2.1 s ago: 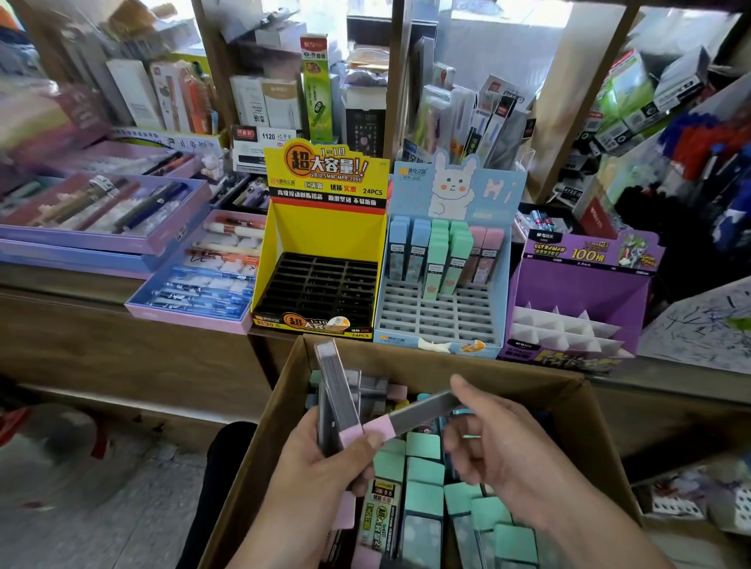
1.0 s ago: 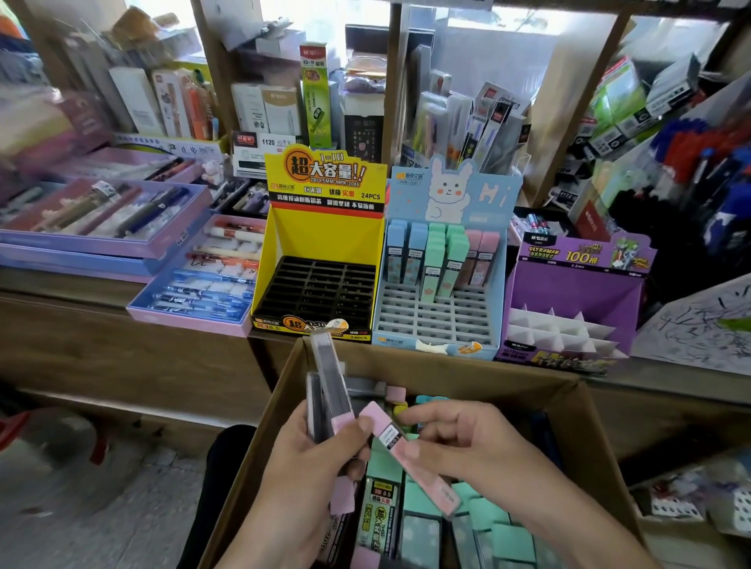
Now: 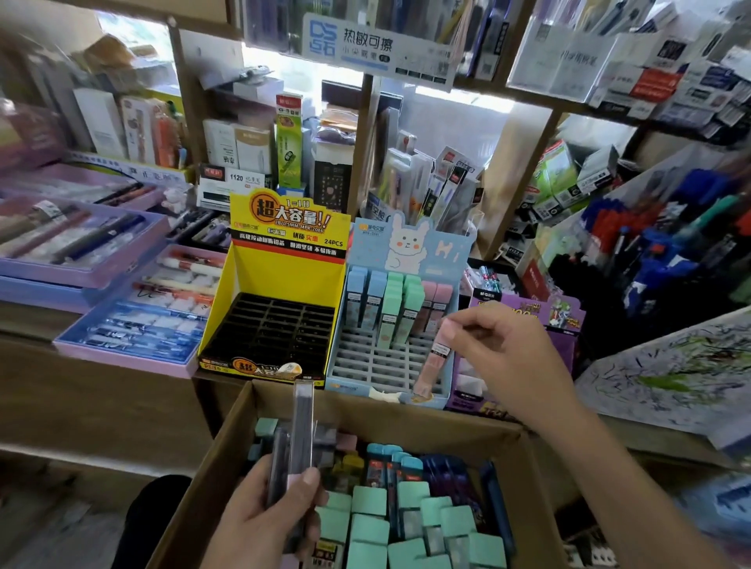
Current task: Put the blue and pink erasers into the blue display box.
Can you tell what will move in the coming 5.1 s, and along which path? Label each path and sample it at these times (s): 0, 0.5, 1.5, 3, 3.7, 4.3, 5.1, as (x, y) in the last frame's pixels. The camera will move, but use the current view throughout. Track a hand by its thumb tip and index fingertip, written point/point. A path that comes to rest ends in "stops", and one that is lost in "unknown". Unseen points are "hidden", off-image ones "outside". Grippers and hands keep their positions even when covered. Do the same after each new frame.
pink-capped slim case: (435, 358) (436, 307) (423, 315) stops
pink-capped slim case: (302, 434) (301, 436) (306, 439) (352, 475) (362, 487) (423, 365) (442, 312)
left hand: (320, 472)/(323, 456) (320, 468)/(322, 454) (324, 477)/(324, 465) (322, 479)/(313, 472) (297, 466)/(314, 476) (310, 470)/(325, 465) (311, 470)/(326, 460)
right hand: (447, 328)/(440, 329) (446, 282)/(446, 279) (428, 290)/(430, 293) (365, 459)/(370, 452) (348, 470)/(350, 465) (438, 340)/(433, 350) (447, 291)/(449, 288)

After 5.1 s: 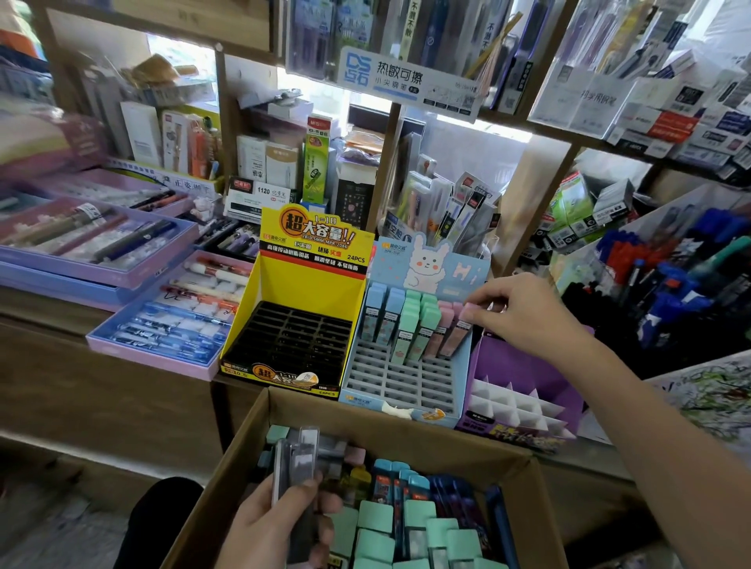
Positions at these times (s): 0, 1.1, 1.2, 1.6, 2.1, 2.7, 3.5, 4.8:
pink-capped slim case: (300, 510) (302, 507) (303, 507) (320, 512) (348, 509) (353, 481) (405, 447) (441, 338)
blue-capped slim case: hidden hidden hidden (310, 464) (330, 496) (292, 467) (306, 487) (304, 487)
green-capped slim case: hidden hidden hidden (288, 480) (307, 494) (268, 478) (284, 486) (282, 483)
right hand: (464, 312)/(465, 309) (461, 321)/(461, 316) (458, 322)/(460, 316) (405, 405)/(403, 405) (375, 454)/(367, 452) (389, 473)/(395, 467) (414, 438)/(416, 423) (441, 326)/(443, 321)

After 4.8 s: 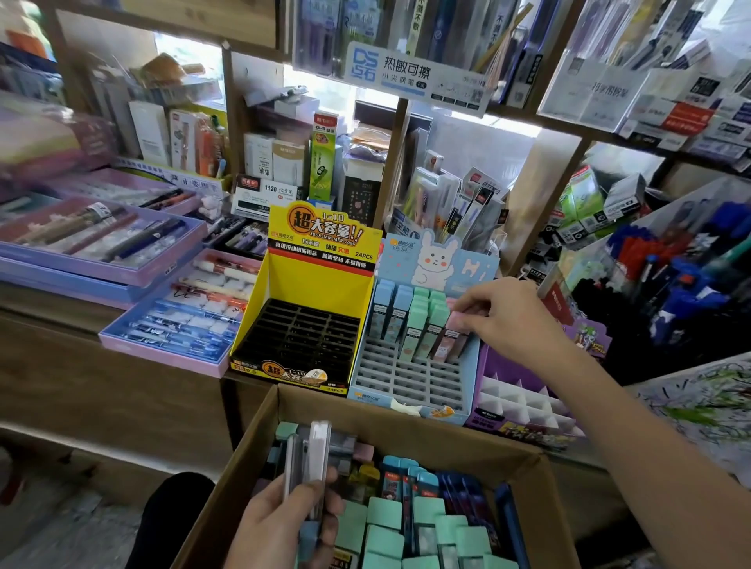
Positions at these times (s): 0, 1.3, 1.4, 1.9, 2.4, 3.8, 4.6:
blue-capped slim case: (315, 483) (362, 498) (361, 495) (355, 487) (364, 496) (390, 318) (376, 322)
green-capped slim case: (292, 479) (320, 488) (317, 488) (296, 484) (299, 486) (304, 504) (304, 503)
left hand: (333, 489)/(349, 487) (355, 503)/(372, 515) (351, 503)/(364, 502) (350, 504)/(354, 479) (356, 504)/(346, 494) (319, 472)/(337, 486) (317, 467)/(338, 482)
right hand: (449, 323)/(451, 318) (388, 453)/(375, 450) (391, 452)/(378, 450) (386, 473)/(388, 468) (364, 494)/(359, 487) (400, 294)/(398, 290) (378, 305)/(381, 298)

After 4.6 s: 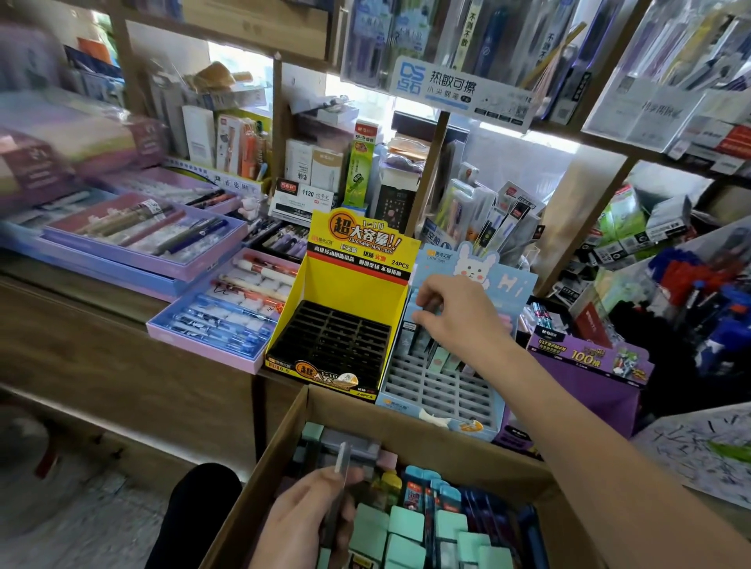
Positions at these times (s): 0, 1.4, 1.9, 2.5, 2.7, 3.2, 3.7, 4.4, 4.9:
green-capped slim case: (334, 504) (408, 433) (463, 344) (444, 347) stops
left hand: (348, 470)/(368, 487) (415, 421)/(420, 421) (479, 338)/(481, 335) (477, 336)/(476, 322) (474, 330)/(471, 321) (473, 339)/(484, 318) (403, 416)/(409, 407) (332, 503)/(328, 473) (330, 504)/(340, 485)
right hand: (412, 314)/(416, 308) (451, 518)/(449, 513) (478, 552)/(483, 548) (476, 549)/(480, 544) (477, 548)/(479, 543) (476, 549)/(478, 542) (454, 537)/(457, 524) (396, 485)/(401, 485) (369, 470)/(366, 470)

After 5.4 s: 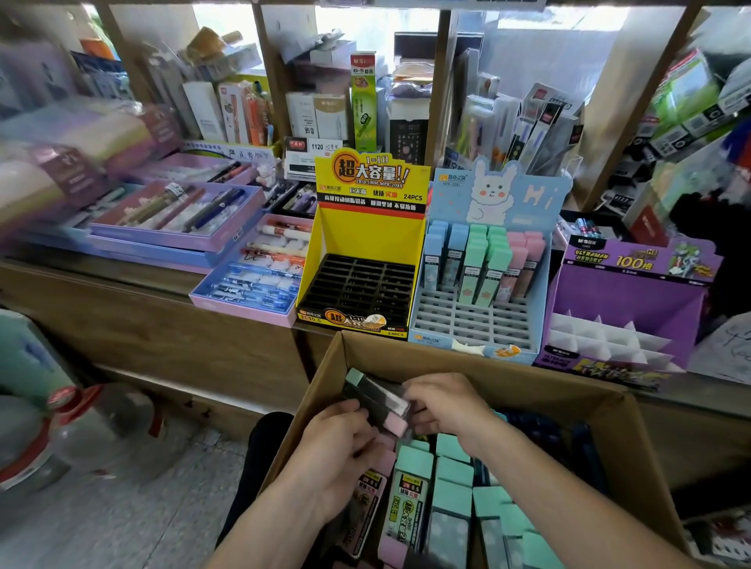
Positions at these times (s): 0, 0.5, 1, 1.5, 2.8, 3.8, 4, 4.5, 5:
green-capped slim case: hidden (378, 400) hidden hidden (456, 430) (493, 274) (491, 278) (469, 282) (469, 281)
green-capped slim case: (378, 392) (389, 390) (405, 393) (406, 412) (412, 441) (385, 404) (385, 406) (387, 408) (395, 407)
pink-capped slim case: hidden hidden hidden hidden (410, 501) (389, 453) (389, 455) (391, 458) (393, 462)
bunch of blue- and pink-capped slim cases: (373, 413) (379, 417) (394, 415) (390, 438) (389, 456) (365, 427) stops
left hand: (369, 428)/(368, 403) (376, 430)/(377, 408) (401, 411)/(405, 405) (414, 411)/(425, 405) (442, 447)/(437, 439) (394, 397)/(403, 402) (393, 399)/(402, 402) (398, 401)/(407, 403) (405, 404)/(408, 400)
right hand: (407, 396)/(397, 395) (391, 418)/(405, 400) (419, 426)/(429, 415) (420, 441)/(418, 455) (454, 403)/(442, 384) (510, 260)/(514, 238) (504, 262)/(505, 243) (483, 266)/(480, 251) (487, 279)/(489, 272)

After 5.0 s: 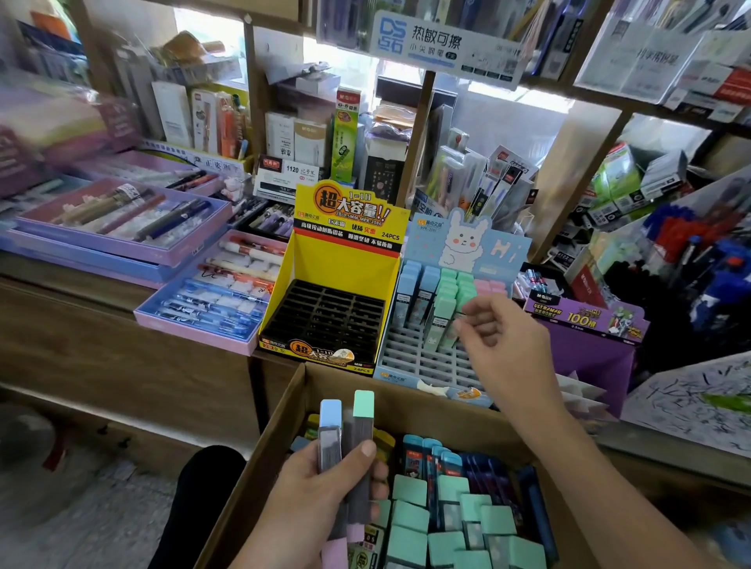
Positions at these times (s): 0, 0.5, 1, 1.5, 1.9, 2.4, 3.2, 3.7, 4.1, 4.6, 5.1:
green-capped slim case: (361, 451) (388, 464) (402, 454) (420, 430) (478, 332) (463, 327) stops
pink-capped slim case: (357, 512) (374, 493) (372, 480) (360, 477) (358, 480) (354, 477) (365, 477) (387, 490) (416, 445) (398, 458) (432, 453)
bunch of blue- and pink-capped slim cases: (332, 473) (352, 480) (350, 480) (340, 476) (336, 476) (332, 474) (339, 479) (354, 486) (345, 488) (323, 480) (328, 484)
left hand: (373, 449)/(375, 443) (398, 465)/(405, 462) (400, 469)/(394, 458) (392, 469)/(381, 459) (378, 465)/(379, 470) (374, 458)/(377, 460) (377, 456)/(382, 456) (395, 479)/(406, 486) (391, 470)/(393, 481) (374, 462)/(364, 456) (361, 450)/(362, 457)
right hand: (457, 324)/(461, 318) (395, 421)/(393, 419) (421, 411)/(401, 400) (435, 399)/(431, 385) (501, 320)/(500, 306) (479, 317)/(477, 297) (455, 373)/(453, 362) (404, 428)/(397, 432) (455, 402)/(431, 409) (420, 459)/(421, 450) (422, 445)/(421, 440)

